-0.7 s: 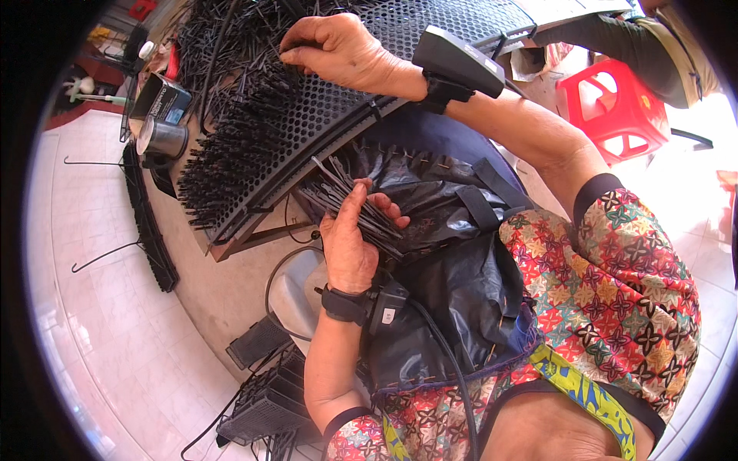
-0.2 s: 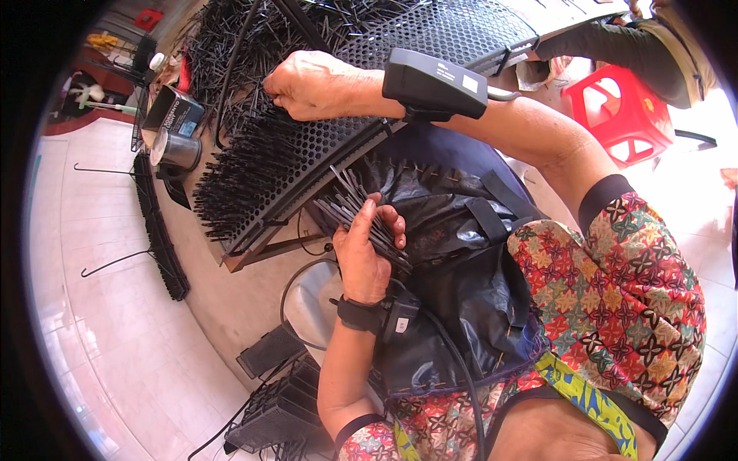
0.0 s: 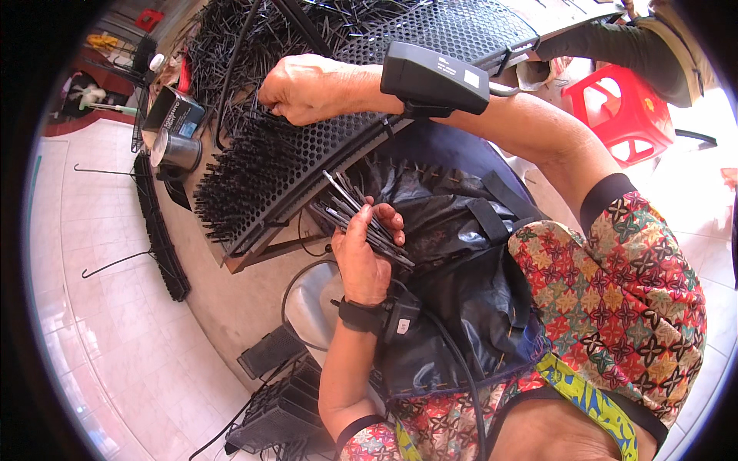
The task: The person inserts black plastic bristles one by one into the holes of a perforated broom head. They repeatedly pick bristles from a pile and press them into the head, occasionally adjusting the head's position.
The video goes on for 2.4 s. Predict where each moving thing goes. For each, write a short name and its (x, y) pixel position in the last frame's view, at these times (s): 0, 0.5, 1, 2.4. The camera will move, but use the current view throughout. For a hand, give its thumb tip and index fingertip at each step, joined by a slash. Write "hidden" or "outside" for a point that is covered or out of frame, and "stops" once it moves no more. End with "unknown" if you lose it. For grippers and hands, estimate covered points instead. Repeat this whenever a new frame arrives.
bundle of black plastic bristles: (360, 220) (353, 218) (344, 220) (356, 219)
single black plastic bristle: hidden hidden (329, 191) (308, 103)
right hand: (282, 113)/(280, 106) (289, 106)/(292, 99) (348, 188)/(354, 180) (318, 105)/(314, 92)

